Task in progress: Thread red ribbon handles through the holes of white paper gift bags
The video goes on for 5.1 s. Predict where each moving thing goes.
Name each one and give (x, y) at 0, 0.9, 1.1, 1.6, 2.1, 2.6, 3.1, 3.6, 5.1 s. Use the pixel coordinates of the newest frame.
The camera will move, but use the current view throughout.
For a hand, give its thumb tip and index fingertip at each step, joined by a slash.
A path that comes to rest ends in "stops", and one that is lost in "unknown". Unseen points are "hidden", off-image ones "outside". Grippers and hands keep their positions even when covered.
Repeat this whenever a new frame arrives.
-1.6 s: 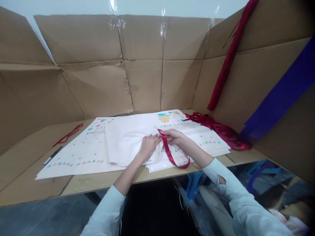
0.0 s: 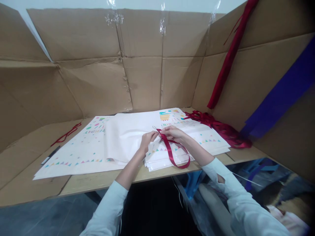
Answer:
red ribbon: (172, 156) (178, 154) (176, 151) (178, 149) (181, 152) (182, 149) (175, 137) stops
thin metal threading rod: (209, 159) (222, 134) (224, 129) (204, 125) (193, 132) (194, 132) (180, 130) (172, 136) hidden
left hand: (158, 134)/(159, 136) (159, 136)/(161, 136) (160, 138)/(163, 136) (160, 146)/(159, 137) (166, 147)/(167, 140) (168, 147)/(169, 141) (172, 149)/(170, 139) stops
right hand: (160, 133)/(162, 134) (167, 138)/(169, 138) (167, 138)/(167, 138) (161, 138)/(162, 133) (204, 136)/(204, 135) (203, 132)/(203, 133) (186, 132)/(183, 135) (176, 135)/(176, 135) (196, 131)/(196, 132)

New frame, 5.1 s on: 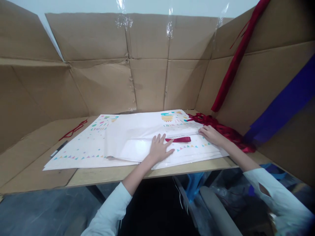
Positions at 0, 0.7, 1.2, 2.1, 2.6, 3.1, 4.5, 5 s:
white gift bag: (138, 136) (136, 138) (156, 134) (155, 136) (151, 131) (148, 132) stops
red ribbon: (178, 140) (169, 140) (196, 135) (116, 144) (118, 140) (118, 136) (118, 141) (117, 144)
left hand: (174, 150)/(173, 139) (174, 150)/(174, 140) (176, 138)/(176, 132) (173, 141)/(170, 134) (117, 134)/(119, 137) (121, 138)/(121, 136) (113, 137)/(115, 134) (117, 143)/(115, 130)
right hand: (199, 133)/(199, 134) (171, 136)/(170, 137) (198, 131)/(197, 134) (188, 128)/(188, 127) (160, 136)/(158, 134) stops

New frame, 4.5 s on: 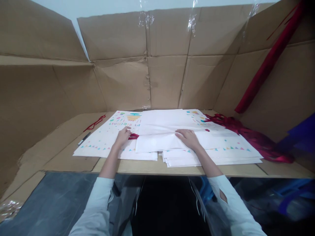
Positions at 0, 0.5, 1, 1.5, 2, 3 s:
thin metal threading rod: hidden hidden (104, 129) (118, 127) (132, 124) (132, 123)
left hand: (130, 131)/(132, 129) (134, 138)/(132, 125) (84, 129)/(81, 126) unknown

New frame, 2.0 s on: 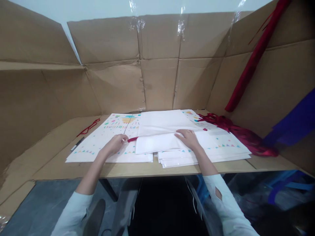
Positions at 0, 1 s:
left hand: (123, 143)/(128, 141) (135, 136)/(136, 138)

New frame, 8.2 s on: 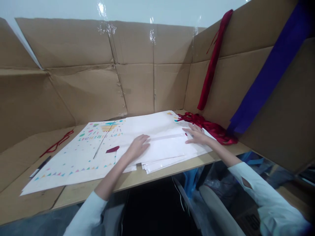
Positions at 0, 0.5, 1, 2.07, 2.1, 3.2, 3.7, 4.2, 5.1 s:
long red ribbon: hidden hidden hidden hidden hidden hidden hidden (212, 126) (215, 93)
left hand: (148, 143)/(149, 137) (161, 144)/(159, 136) (160, 143)/(159, 137) unknown

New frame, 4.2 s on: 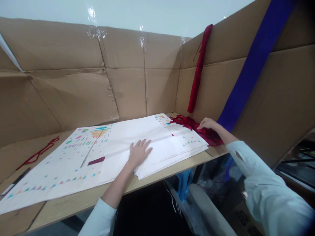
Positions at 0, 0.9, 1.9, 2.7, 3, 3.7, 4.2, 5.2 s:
long red ribbon: (201, 128) (201, 98) (156, 132) (161, 137) (165, 136) (157, 138) (161, 137) (159, 124)
right hand: (197, 128)/(200, 128) (203, 77)/(199, 77) (187, 130)/(185, 130) (210, 108)/(210, 112) (185, 121)/(177, 115) (128, 148)/(124, 147) (140, 140)/(140, 139) (191, 112)/(186, 110)

